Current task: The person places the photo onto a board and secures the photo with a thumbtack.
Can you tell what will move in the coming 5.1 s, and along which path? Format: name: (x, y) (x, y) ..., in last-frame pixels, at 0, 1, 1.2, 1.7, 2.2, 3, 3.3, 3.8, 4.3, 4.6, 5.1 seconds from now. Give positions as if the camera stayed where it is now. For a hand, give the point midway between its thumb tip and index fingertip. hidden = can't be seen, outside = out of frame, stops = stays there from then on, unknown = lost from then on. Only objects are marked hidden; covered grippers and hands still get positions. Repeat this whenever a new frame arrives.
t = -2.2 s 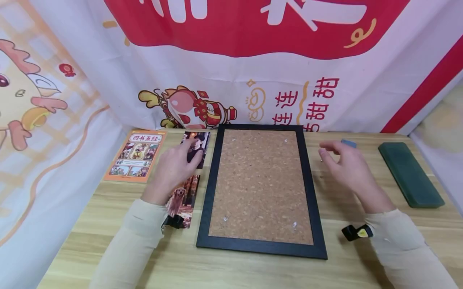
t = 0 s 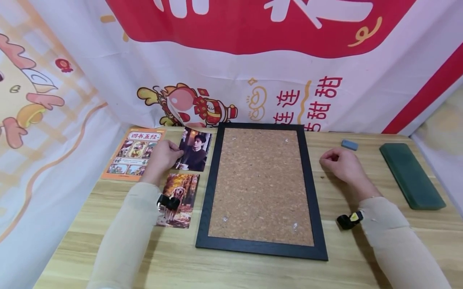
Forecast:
photo of a man in a dark sweater: (192, 150) (189, 146) (193, 145) (206, 142) (228, 144) (253, 147) (258, 149) stops
left hand: (178, 151) (175, 142) (178, 140) (189, 137) (212, 138) (237, 141) (243, 144) stops
right hand: (318, 159) (319, 157) (319, 156) (318, 154) (309, 150) (289, 147) (283, 145) (268, 138) (258, 131) stops

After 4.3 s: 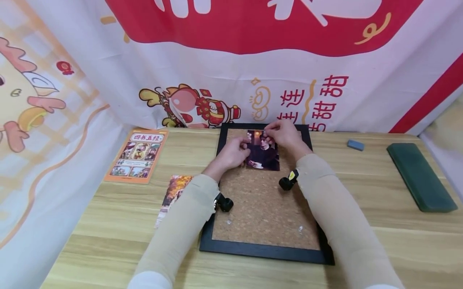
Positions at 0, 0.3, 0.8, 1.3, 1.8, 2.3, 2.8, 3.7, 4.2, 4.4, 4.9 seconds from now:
photo of a golden retriever: (174, 193) (174, 193) (174, 193) (174, 193) (174, 193) (174, 193) (174, 193) (174, 193) (174, 193) (174, 193) (180, 211)
left hand: (247, 145) (247, 145) (247, 146) (247, 146) (247, 145) (246, 145) (243, 142) (205, 155) (181, 168) (176, 172) (172, 192)
right hand: (262, 132) (260, 131) (260, 133) (261, 133) (261, 134) (263, 133) (270, 136) (301, 153) (319, 167) (322, 170) (323, 175)

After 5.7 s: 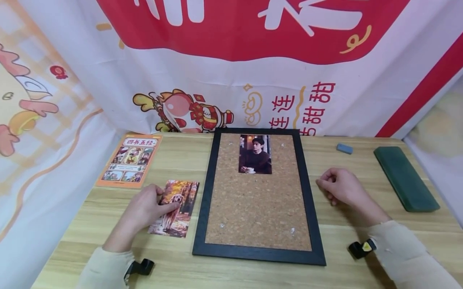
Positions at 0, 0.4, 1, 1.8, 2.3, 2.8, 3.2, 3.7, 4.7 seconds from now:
photo of a golden retriever: (174, 209) (175, 211) (171, 213) (167, 202) (194, 201) (216, 202) (233, 203) (247, 202) (257, 204)
left hand: (167, 200) (164, 201) (162, 196) (158, 184) (177, 184) (199, 184) (216, 186) (231, 189) (240, 190)
right hand: (315, 183) (314, 182) (312, 181) (312, 179) (304, 178) (292, 178) (283, 179) (274, 182) (256, 180)

